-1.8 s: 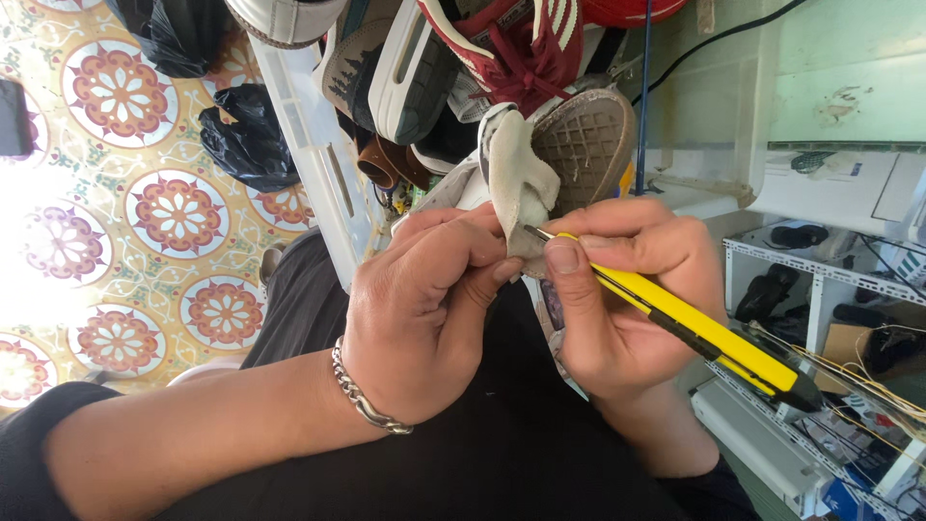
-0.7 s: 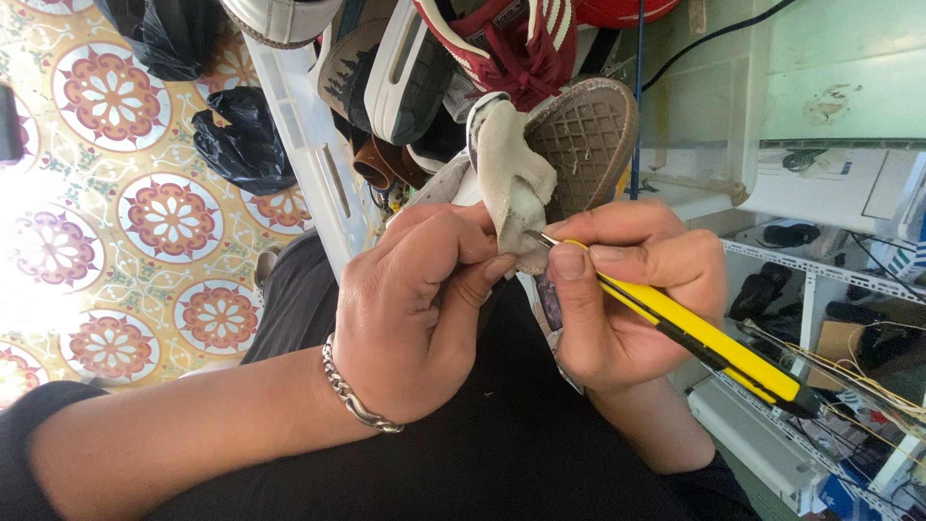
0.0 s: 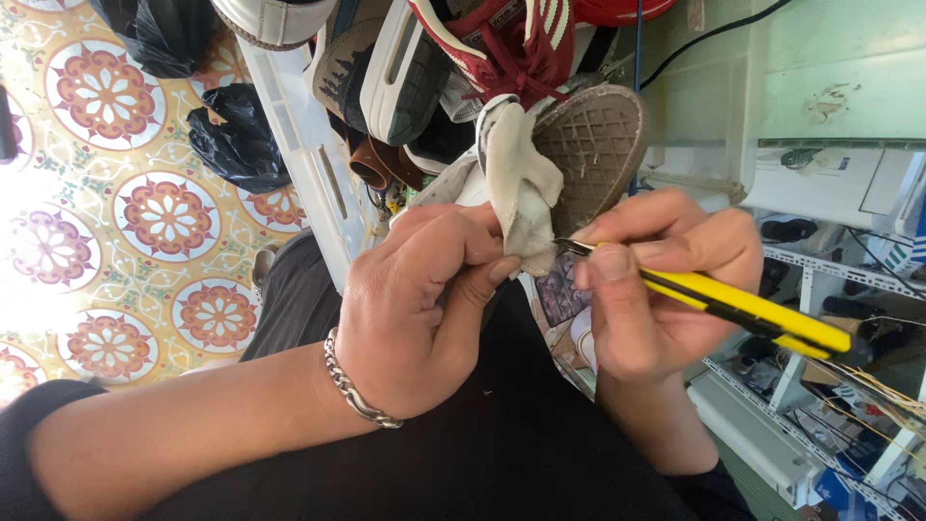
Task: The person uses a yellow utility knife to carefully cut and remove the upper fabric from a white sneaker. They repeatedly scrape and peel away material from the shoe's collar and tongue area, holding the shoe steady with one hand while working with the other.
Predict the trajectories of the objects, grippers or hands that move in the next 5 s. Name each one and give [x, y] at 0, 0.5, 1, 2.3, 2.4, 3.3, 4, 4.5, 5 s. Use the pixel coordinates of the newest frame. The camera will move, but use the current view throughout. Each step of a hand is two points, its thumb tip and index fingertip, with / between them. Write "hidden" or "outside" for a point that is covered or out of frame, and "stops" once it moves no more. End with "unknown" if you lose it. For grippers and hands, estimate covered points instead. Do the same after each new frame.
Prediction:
yellow utility knife: [723, 301] [679, 313] [632, 229] [703, 247] [688, 253] [711, 246] [708, 246] [676, 266] [701, 235]
white sneaker with black stripes and brown sole: [515, 217] [506, 216] [477, 227] [532, 212] [531, 213] [527, 219] [523, 222] [519, 224] [515, 229]
left hand: [500, 253]/[484, 274] [500, 249]/[492, 244] [510, 144]/[496, 165] [535, 218]/[512, 235] [548, 232]/[538, 241] [531, 224]/[507, 241] [524, 222]/[503, 240] [518, 221]/[499, 243] [514, 218]/[491, 241]
right hand: [600, 240]/[637, 268] [569, 267]/[627, 268] [579, 188]/[609, 169] [587, 237]/[663, 216] [593, 240]/[634, 230] [581, 232]/[657, 216] [596, 230]/[676, 220] [565, 228]/[642, 233] [599, 212]/[675, 211]

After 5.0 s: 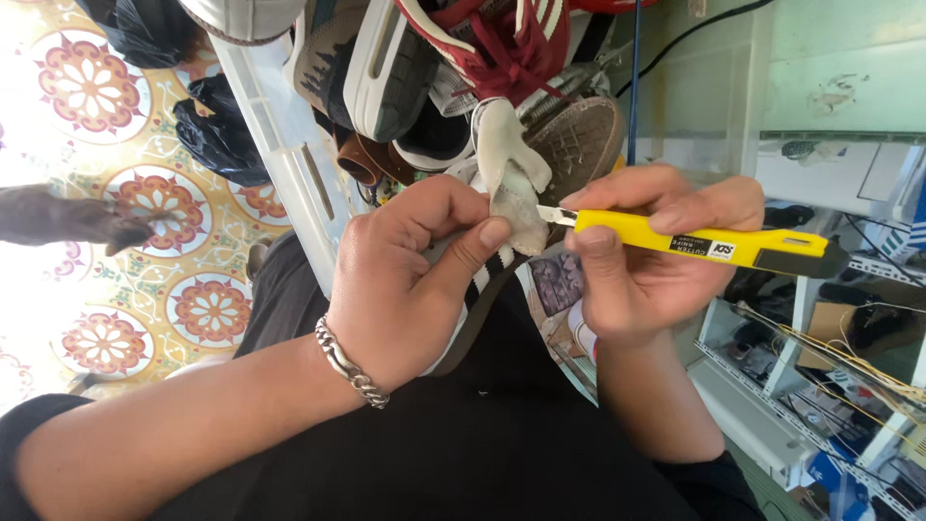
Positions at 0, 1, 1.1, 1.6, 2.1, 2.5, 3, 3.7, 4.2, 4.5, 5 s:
yellow utility knife: [694, 243] [681, 225] [688, 248] [650, 235] [645, 252] [677, 282] [651, 302] [621, 286] [591, 264] [618, 271] [600, 311]
white sneaker with black stripes and brown sole: [501, 234] [490, 236] [485, 230] [531, 204] [508, 267] [512, 294] [486, 303] [465, 294] [454, 295] [469, 289] [469, 264]
left hand: [500, 224]/[476, 248] [490, 212]/[464, 242] [487, 209]/[461, 233] [520, 276]/[613, 254] [526, 194]/[524, 211] [544, 261]/[508, 284] [513, 265]/[571, 181] [534, 209]/[469, 230] [528, 191]/[477, 231] [506, 329]/[470, 285] [470, 347]/[371, 402]
right hand: [587, 219]/[667, 218] [594, 199]/[667, 200] [620, 211]/[676, 220] [612, 181]/[646, 90] [607, 192]/[622, 147] [602, 250]/[604, 201] [567, 277]/[591, 237] [551, 249]/[532, 217] [469, 246]/[517, 217] [506, 236]/[523, 237] [541, 277]/[529, 259]

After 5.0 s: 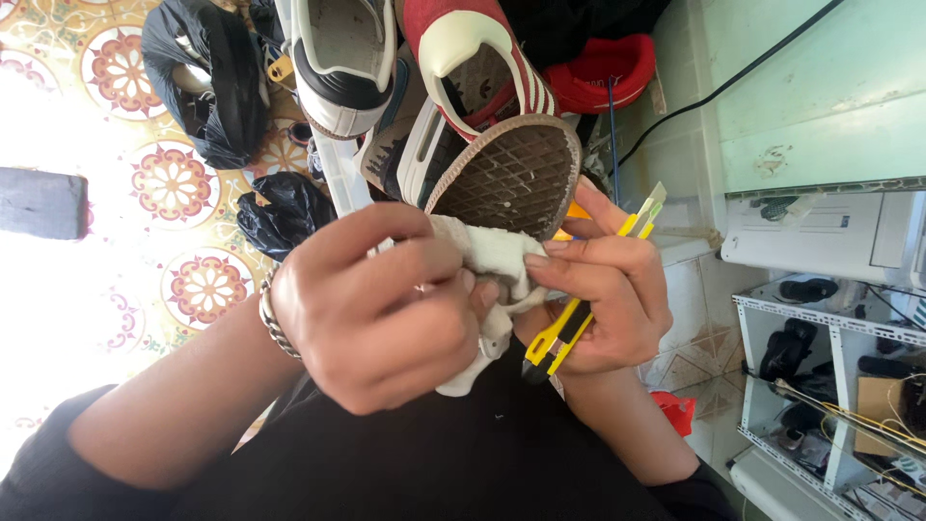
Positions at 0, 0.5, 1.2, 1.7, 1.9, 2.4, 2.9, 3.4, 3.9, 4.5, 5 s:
yellow utility knife: [586, 297] [567, 322] [681, 349] [674, 321] [670, 333] [731, 367] [804, 323] [806, 324] [790, 350] [667, 448] [798, 385]
white sneaker with black stripes and brown sole: [492, 253] [486, 259] [500, 266] [492, 270] [493, 267] [471, 282] [523, 298] [549, 307] [551, 312] [560, 311] [557, 303]
left hand: [493, 283]/[429, 332] [491, 275]/[455, 299] [500, 295]/[461, 317] [485, 316]/[454, 315] [480, 313]/[452, 315] [469, 219]/[456, 220] [555, 245]/[531, 243] [573, 273]/[555, 264] [569, 284]/[552, 281] [557, 295]/[540, 279] [531, 283]/[530, 268]
right hand: [542, 272]/[534, 264] [518, 273]/[528, 264] [622, 328]/[677, 320] [599, 304]/[645, 299] [597, 317]/[638, 314] [669, 418]/[708, 360] [660, 323]/[803, 252] [695, 316]/[764, 303] [649, 323]/[730, 321] [688, 500]/[655, 401] [657, 385]/[778, 328]

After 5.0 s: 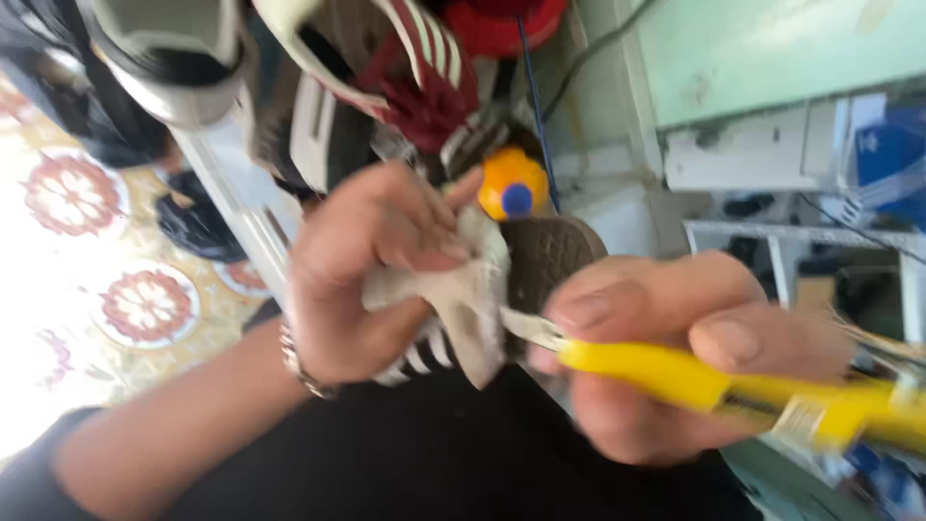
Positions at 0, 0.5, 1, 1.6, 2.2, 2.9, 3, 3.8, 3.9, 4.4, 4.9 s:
yellow utility knife: [738, 394] [726, 314] [713, 349] [660, 310] [693, 308] [691, 320] [687, 330] [710, 297] [705, 304] [684, 320] [667, 333]
white sneaker with black stripes and brown sole: [477, 304] [470, 297] [472, 301] [465, 286] [467, 287] [467, 290] [467, 291] [473, 283] [471, 284] [466, 287] [461, 288]
left hand: [442, 287]/[444, 266] [464, 253]/[444, 257] [472, 266]/[440, 266] [456, 234]/[433, 245] [445, 253]/[428, 251] [456, 258]/[440, 259] [453, 255]/[438, 258] [463, 224]/[421, 261] [456, 217]/[411, 278] [437, 245]/[433, 257] [422, 248]/[426, 258]
right hand: [589, 393]/[709, 338] [584, 293]/[674, 290] [557, 332]/[666, 320] [546, 245]/[634, 274] [558, 281]/[647, 280] [547, 282]/[639, 291] [539, 282]/[632, 297] [574, 277]/[656, 274] [564, 283]/[654, 282] [537, 295]/[631, 298] [528, 310]/[617, 308]

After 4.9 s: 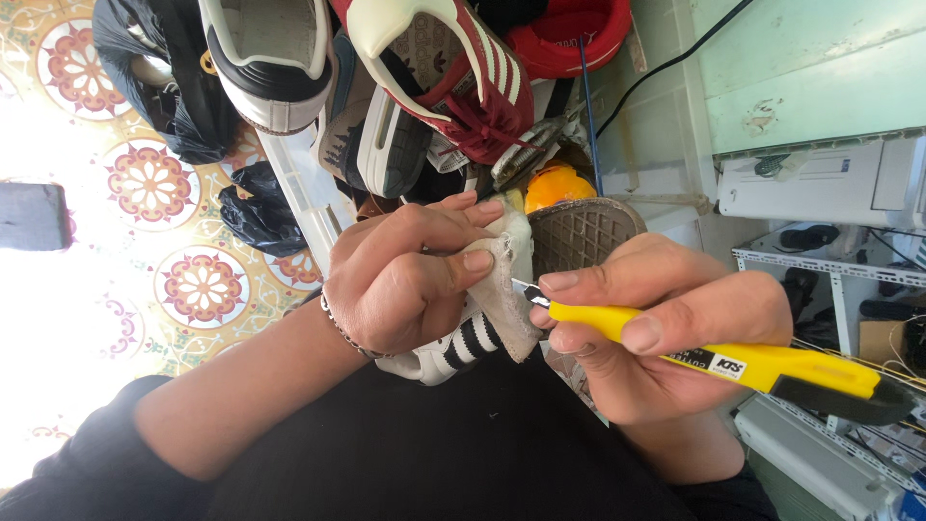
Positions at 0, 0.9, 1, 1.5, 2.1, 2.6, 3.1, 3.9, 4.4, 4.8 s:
yellow utility knife: [702, 355] [642, 350] [638, 346] [686, 313] [697, 315] [704, 293] [699, 316] [659, 311] [692, 326] [701, 326]
left hand: [467, 257]/[469, 266] [463, 221]/[465, 241] [472, 223]/[464, 245] [472, 228]/[470, 245] [476, 236]/[477, 250] [469, 244]/[457, 261] [472, 251]/[467, 266] [508, 284]/[478, 297] [465, 264]/[468, 268] [473, 267]/[466, 272]
right hand: [564, 322]/[653, 326] [531, 263]/[608, 308] [534, 257]/[608, 303] [570, 279]/[641, 287] [573, 286]/[644, 292] [642, 233]/[685, 272] [573, 304]/[643, 295] [611, 243]/[642, 287] [566, 312]/[652, 302] [568, 310]/[653, 303]

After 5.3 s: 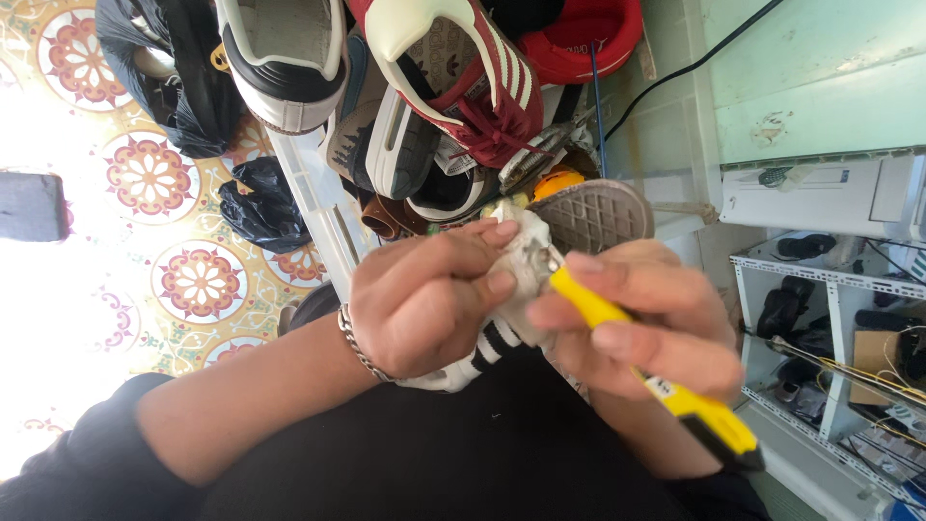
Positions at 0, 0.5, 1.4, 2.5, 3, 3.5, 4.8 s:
yellow utility knife: [648, 365] [727, 307] [726, 206] [736, 259] [730, 259] [717, 242] [698, 262]
white sneaker with black stripes and brown sole: [514, 289] [510, 284] [483, 268] [518, 257] [497, 261] [492, 262] [539, 257]
left hand: [504, 273]/[483, 286] [473, 229]/[525, 224] [437, 222]/[427, 221] [536, 203]/[550, 197] [496, 188]/[508, 205] [471, 186]/[464, 230] [559, 277]/[533, 310]
right hand: [544, 326]/[611, 338] [639, 298]/[705, 286] [668, 160]/[703, 176] [685, 201]/[715, 229] [678, 206]/[709, 225] [664, 189]/[694, 216] [677, 198]/[665, 162]

